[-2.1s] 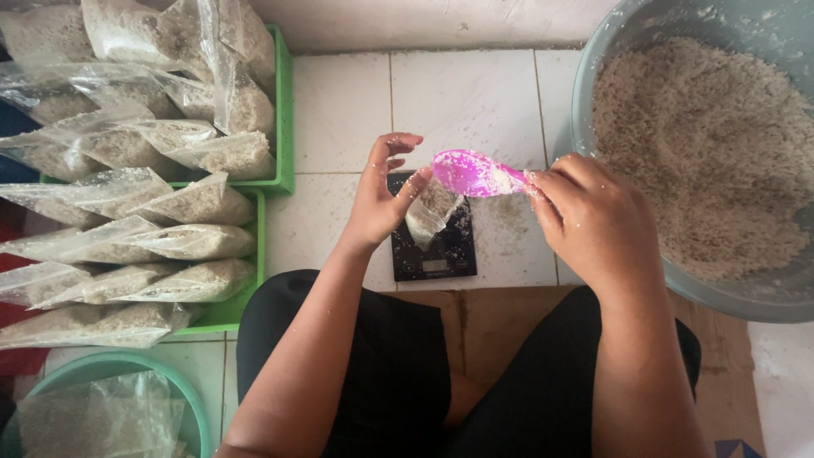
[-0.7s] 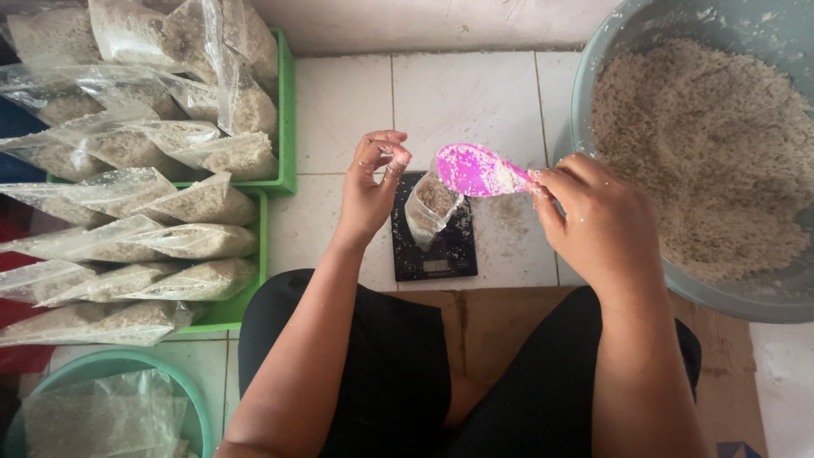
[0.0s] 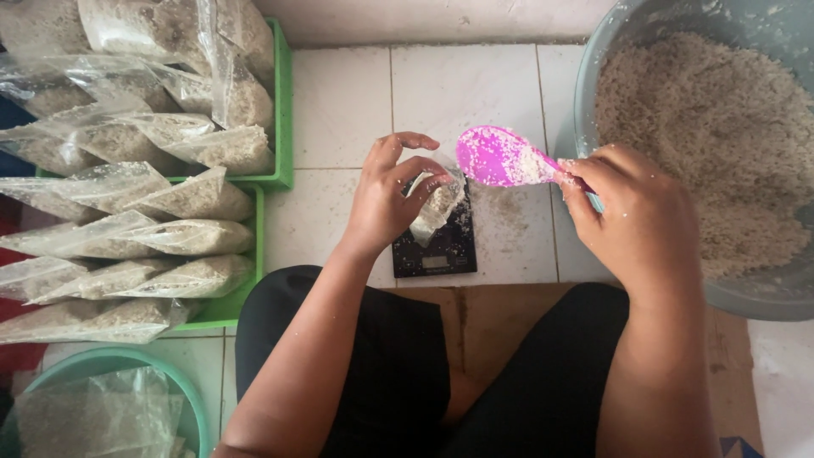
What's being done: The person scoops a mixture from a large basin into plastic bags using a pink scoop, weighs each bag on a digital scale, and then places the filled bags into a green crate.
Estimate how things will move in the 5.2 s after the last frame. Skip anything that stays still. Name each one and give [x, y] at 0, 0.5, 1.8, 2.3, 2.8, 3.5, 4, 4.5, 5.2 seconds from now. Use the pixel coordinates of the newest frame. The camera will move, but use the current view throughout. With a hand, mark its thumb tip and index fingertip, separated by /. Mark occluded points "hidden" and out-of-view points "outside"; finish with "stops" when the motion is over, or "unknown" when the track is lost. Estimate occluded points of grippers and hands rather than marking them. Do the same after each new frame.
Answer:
pink plastic scoop: [509, 160] [527, 148] [713, 241] stops
clear plastic bag of grain mixture: [436, 204] [436, 201] [430, 203] [433, 200] [438, 211] [435, 219] [434, 224] [439, 222] [437, 218]
left hand: [444, 177]/[442, 176] [444, 177]/[441, 166] [400, 156]/[418, 139] [406, 200]/[427, 155] [424, 232]/[421, 186] [425, 211]/[422, 201] [433, 219]/[431, 208] [434, 219]/[429, 215] [420, 207]/[413, 208]
right hand: [575, 175]/[571, 174] [586, 169]/[581, 165] [584, 186]/[573, 183] [459, 211]/[459, 209] [455, 231]/[462, 182] [460, 209]/[458, 198] [464, 213]/[458, 207] [460, 209]/[457, 209] [472, 202]/[471, 202]

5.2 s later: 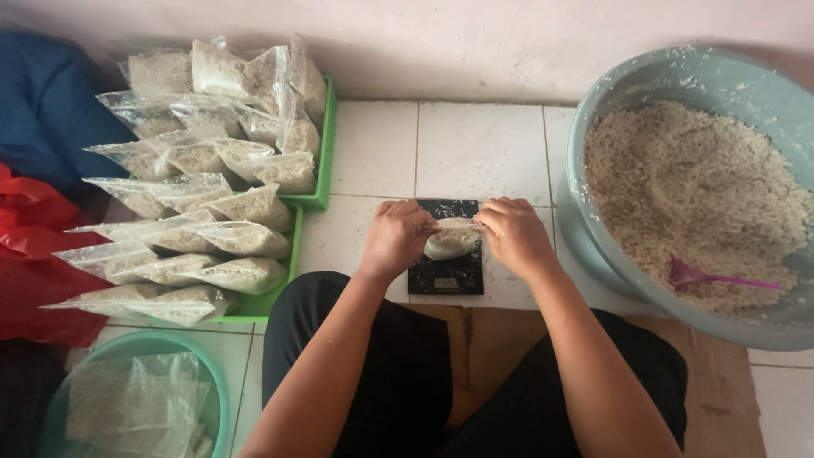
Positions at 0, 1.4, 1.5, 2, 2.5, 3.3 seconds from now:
clear plastic bag of grain mixture: [450, 239] [450, 241] [449, 241] [309, 151] [111, 59] [171, 105]
left hand: [436, 228]/[430, 229] [447, 232]/[445, 226] [446, 234]/[444, 229] [295, 130]/[287, 128] [84, 45]/[88, 54] [233, 125]/[202, 107]
right hand: [481, 228]/[481, 228] [570, 207]/[612, 176] [588, 204]/[623, 182] [587, 203]/[617, 194] [578, 201]/[597, 170] [590, 215]/[612, 218]

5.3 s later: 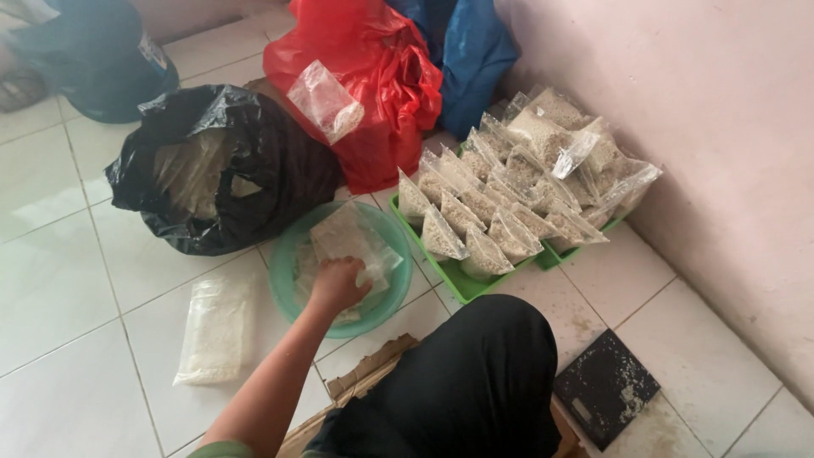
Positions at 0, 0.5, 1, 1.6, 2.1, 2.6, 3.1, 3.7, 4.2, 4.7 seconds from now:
clear plastic bag: [361, 248] [350, 223] [454, 193] [779, 441] [769, 441] [752, 437] [750, 454] outside [739, 455] [744, 450]
left hand: [369, 283]/[362, 269] [345, 245]/[343, 244] [428, 214]/[428, 213] [792, 423]/[777, 422] [767, 446]/outside outside outside/[796, 441] outside outside/[770, 437] outside/[765, 432]

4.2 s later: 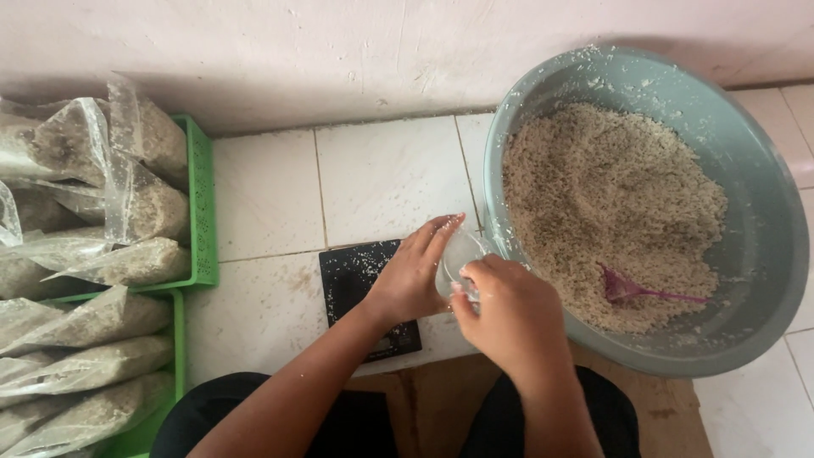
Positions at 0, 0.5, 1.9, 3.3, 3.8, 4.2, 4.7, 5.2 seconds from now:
pink plastic scoop: [633, 289] [633, 289] [629, 286] [578, 264] [631, 220] [577, 223] [512, 225] [607, 226]
clear plastic bag: [460, 263] [459, 254] [486, 252] [502, 248] [498, 266] [488, 262] [482, 246] [486, 243]
left hand: [465, 307]/[461, 219] [461, 292]/[456, 218] [484, 293]/[472, 217] [517, 278]/[501, 210] [502, 298]/[493, 226] [496, 297]/[490, 227] [493, 281]/[474, 208] [487, 277]/[471, 203]
right hand: [464, 293]/[471, 286] [451, 281]/[458, 295] [633, 260]/[657, 250] [617, 271]/[623, 287] [693, 231]/[693, 258] [636, 226]/[649, 251] [593, 220]/[588, 235] [659, 239]/[657, 251]

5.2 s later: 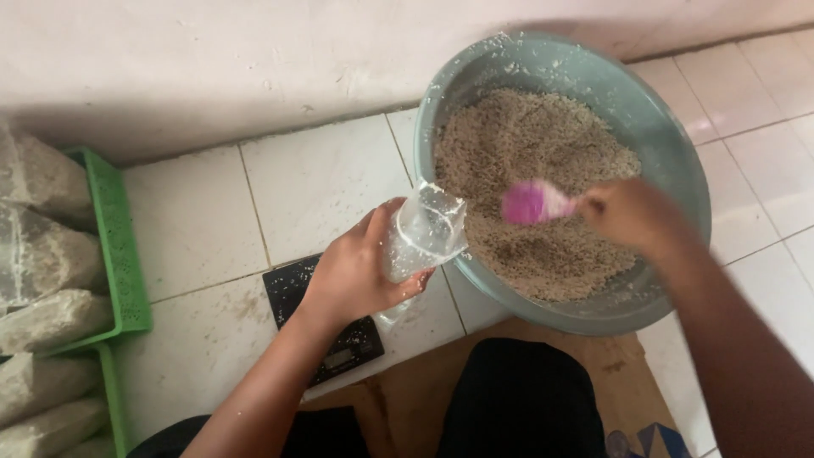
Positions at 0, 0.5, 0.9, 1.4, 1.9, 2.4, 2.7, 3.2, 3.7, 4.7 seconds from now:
pink plastic scoop: [539, 204] [506, 229] [513, 237] [538, 204] [493, 214] [471, 223] [440, 230] [543, 208] [523, 261] [513, 264]
clear plastic bag: [422, 239] [430, 247] [429, 249] [431, 257] [425, 256] [427, 255] [421, 249] [429, 248] [432, 246] [432, 226]
left hand: [429, 273]/[402, 202] [428, 285]/[411, 210] [430, 287]/[412, 213] [431, 293]/[417, 224] [429, 289]/[412, 222] [430, 290]/[410, 220] [427, 281]/[403, 215] [431, 284]/[408, 217] [429, 289]/[412, 217] [443, 277]/[407, 203]
right hand: [584, 210]/[584, 221] [529, 232]/[536, 244] [543, 239]/[550, 252] [583, 213]/[597, 232] [546, 216]/[545, 228] [512, 212]/[539, 231] [502, 245]/[514, 264] [585, 218]/[590, 236] [531, 235]/[533, 228] [501, 205]/[500, 197]

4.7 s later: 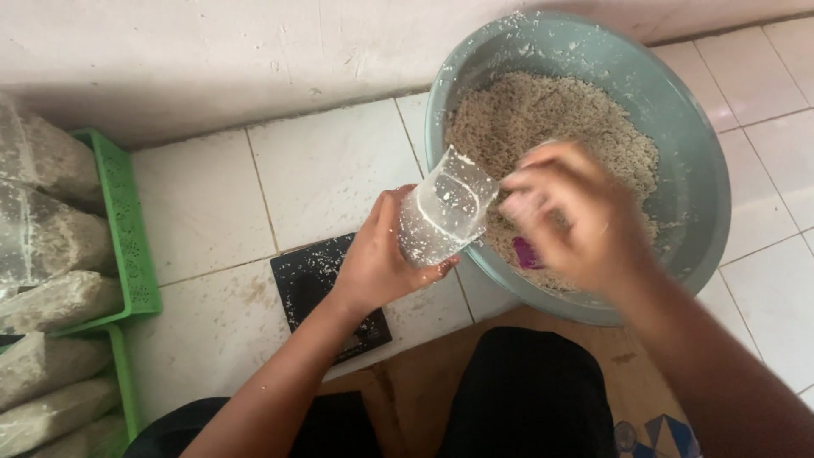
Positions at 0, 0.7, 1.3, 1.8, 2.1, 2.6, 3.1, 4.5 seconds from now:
pink plastic scoop: [528, 253] [536, 254] [529, 220] [522, 229] [553, 202] [528, 193] [503, 204] [493, 207]
clear plastic bag: [444, 214] [439, 216] [438, 221] [445, 231] [446, 241] [444, 237] [439, 231] [436, 219]
left hand: [454, 266]/[418, 190] [441, 266]/[418, 194] [430, 270]/[418, 194] [438, 283]/[427, 205] [430, 291]/[430, 210] [427, 287]/[425, 203] [427, 282]/[415, 199] [428, 268]/[409, 192]
right hand: [517, 193]/[515, 185] [569, 260]/[569, 257] [554, 227]/[560, 228] [552, 230]/[550, 237] [591, 207]/[588, 217] [578, 196]/[592, 218] [543, 192]/[581, 210] [516, 213]/[526, 220]

